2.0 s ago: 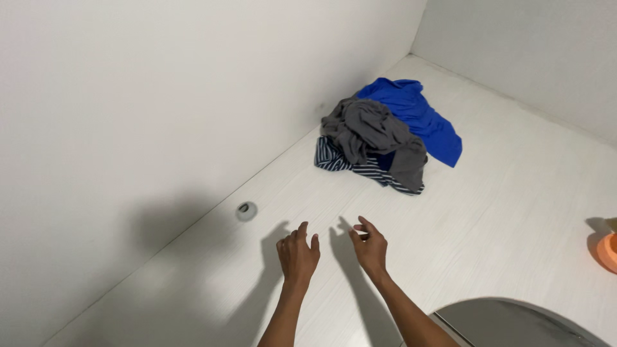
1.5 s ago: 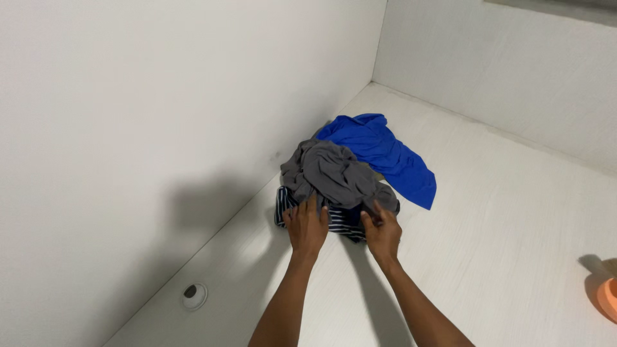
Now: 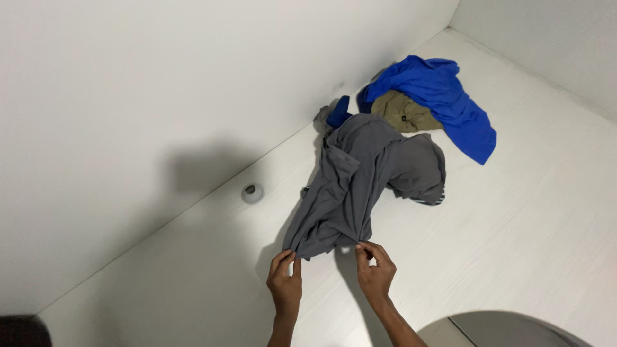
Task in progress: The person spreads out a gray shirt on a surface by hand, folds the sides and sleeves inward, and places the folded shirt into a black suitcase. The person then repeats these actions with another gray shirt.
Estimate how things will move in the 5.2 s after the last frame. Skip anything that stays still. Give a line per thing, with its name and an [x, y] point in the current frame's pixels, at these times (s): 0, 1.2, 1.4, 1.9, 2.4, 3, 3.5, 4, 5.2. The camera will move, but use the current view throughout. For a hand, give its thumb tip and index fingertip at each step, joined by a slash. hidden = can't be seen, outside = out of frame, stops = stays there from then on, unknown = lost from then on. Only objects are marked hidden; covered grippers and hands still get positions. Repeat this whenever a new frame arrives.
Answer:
dark gray t-shirt: [339, 188] [296, 302] [297, 301] [290, 310] [276, 313] [213, 300] [201, 313] [207, 336] [219, 323]
left hand: [298, 258]/[295, 253] [284, 318]/[272, 299] [293, 323]/[282, 303] [278, 306]/[265, 305] [179, 321]/[189, 315] [65, 308]/[72, 310] outside [269, 325]/[235, 317] [300, 305]/[287, 290]
right hand: [359, 246]/[359, 242] [321, 292]/[330, 284] [315, 293]/[330, 299] outside [340, 314]/[331, 297] [318, 221]/[312, 216] [319, 286]/[318, 292] [278, 301]/[278, 296] [348, 227]/[346, 234]

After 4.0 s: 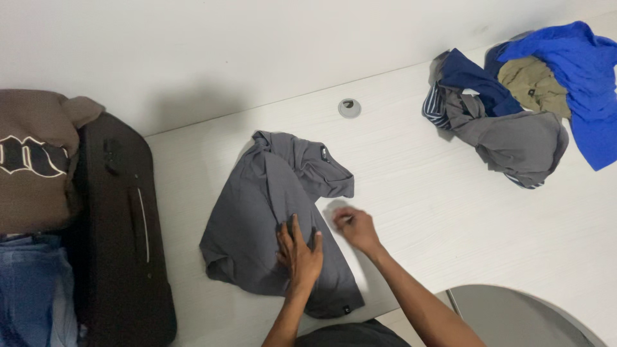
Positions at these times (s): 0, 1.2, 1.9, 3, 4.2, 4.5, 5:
dark gray t-shirt: [275, 217] [287, 212] [296, 214] [331, 214] [368, 192] [373, 179] [348, 187]
left hand: [320, 236]/[293, 217] [353, 232]/[345, 215] [296, 185]/[296, 183] [286, 234]/[276, 220] [285, 177]/[280, 184] [289, 170]/[275, 163] [301, 227]/[291, 210]
right hand: [334, 220]/[333, 216] [429, 184]/[424, 188] [458, 203]/[452, 197] [482, 189]/[472, 180] [523, 153]/[512, 154] [510, 123]/[501, 126] [415, 212]/[432, 216]

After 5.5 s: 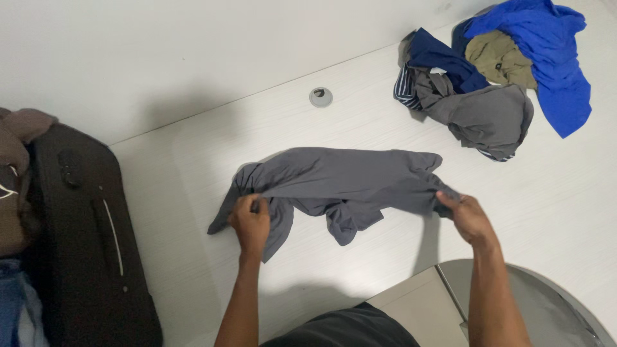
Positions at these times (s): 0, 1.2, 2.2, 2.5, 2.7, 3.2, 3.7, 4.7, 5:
dark gray t-shirt: [328, 183] [312, 140] [300, 197] [301, 211] [302, 212] [299, 211] [296, 214] stops
left hand: [267, 202]/[262, 199] outside [252, 203]/[230, 186] [258, 223]/[237, 207] [259, 226]/[235, 210] [252, 239]/[229, 227] [246, 236]/[226, 220] [233, 237]/[206, 226] [236, 240]/[209, 228]
right hand: [440, 193]/[438, 202] outside [355, 169]/[363, 155] [351, 194]/[358, 175] [347, 201]/[356, 179] [346, 177]/[351, 166] [342, 160]/[338, 127] [391, 182]/[401, 167] [406, 192]/[416, 176]

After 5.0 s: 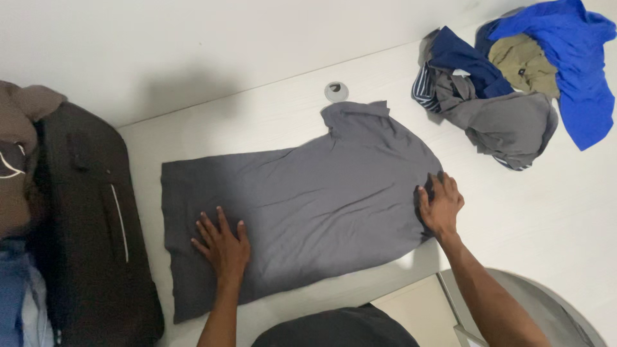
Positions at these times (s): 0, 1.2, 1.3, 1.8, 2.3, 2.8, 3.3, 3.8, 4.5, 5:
dark gray t-shirt: [304, 207] [300, 189] [299, 189] [304, 189] [304, 191] [305, 189] [300, 190] [301, 190] [303, 190] [306, 193]
left hand: [242, 223]/[216, 209] [291, 238]/[281, 217] [291, 238]/[278, 213] [290, 233]/[285, 223] [286, 244]/[282, 228] [270, 212]/[270, 210] [285, 226]/[274, 200] [285, 220]/[272, 193] stops
right hand: [419, 192]/[432, 176] [399, 205]/[415, 205] [407, 205]/[417, 212] [444, 250]/[452, 249] [435, 226]/[440, 224] [435, 234]/[440, 218] [457, 239]/[450, 249] [427, 225]/[424, 221] [414, 236]/[417, 241] [418, 247]/[424, 261]

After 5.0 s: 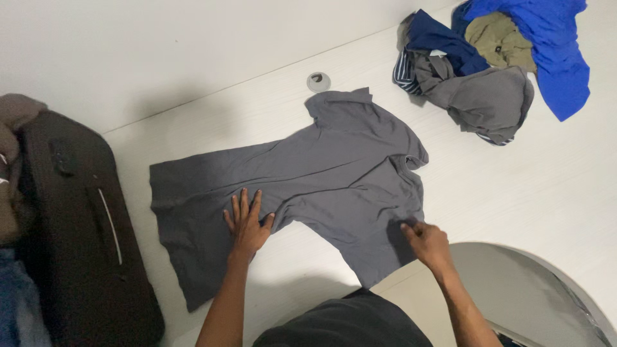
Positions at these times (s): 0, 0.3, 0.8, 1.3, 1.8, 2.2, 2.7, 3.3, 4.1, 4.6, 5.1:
dark gray t-shirt: [291, 187] [288, 188] [287, 201] [287, 205] [286, 205] [292, 201] [291, 197] [299, 187] [290, 179] [285, 171] [294, 174]
left hand: [274, 217]/[258, 191] [272, 221]/[254, 194] [274, 250]/[253, 216] [284, 276]/[274, 223] [285, 257]/[271, 220] [279, 233]/[261, 209] [262, 217]/[236, 200] [236, 195]/[210, 182] [217, 157]/[197, 141] [215, 154]/[194, 141] [234, 218]/[211, 204]
right hand: [404, 228]/[412, 241] [372, 189]/[388, 171] [418, 202]/[433, 197] [409, 188]/[415, 192] [417, 193]/[424, 192] [419, 181]/[429, 172] [345, 160]/[357, 139] [336, 139]/[349, 116] [326, 97]/[337, 83] [321, 89]/[337, 68] [349, 181]/[363, 154]

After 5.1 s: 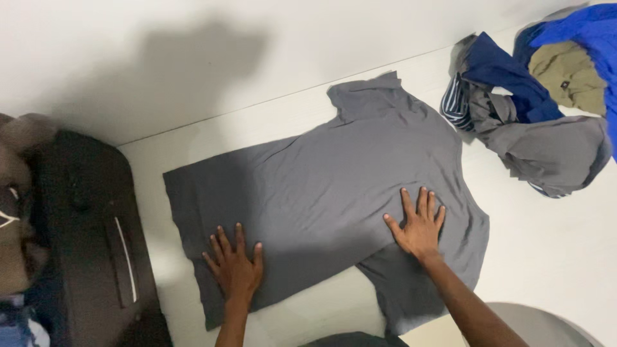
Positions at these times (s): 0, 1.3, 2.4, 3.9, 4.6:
dark gray t-shirt: [328, 202] [341, 211] [344, 204] [344, 223] [342, 215]
left hand: [259, 243]/[236, 224] [225, 277]/[194, 272] [285, 280]/[288, 269] [306, 328]/[300, 323] [269, 227]/[241, 206]
right hand: [386, 217]/[406, 189] [432, 265]/[449, 258] [390, 281]/[386, 271] [368, 261]/[377, 238] [355, 219]/[366, 189]

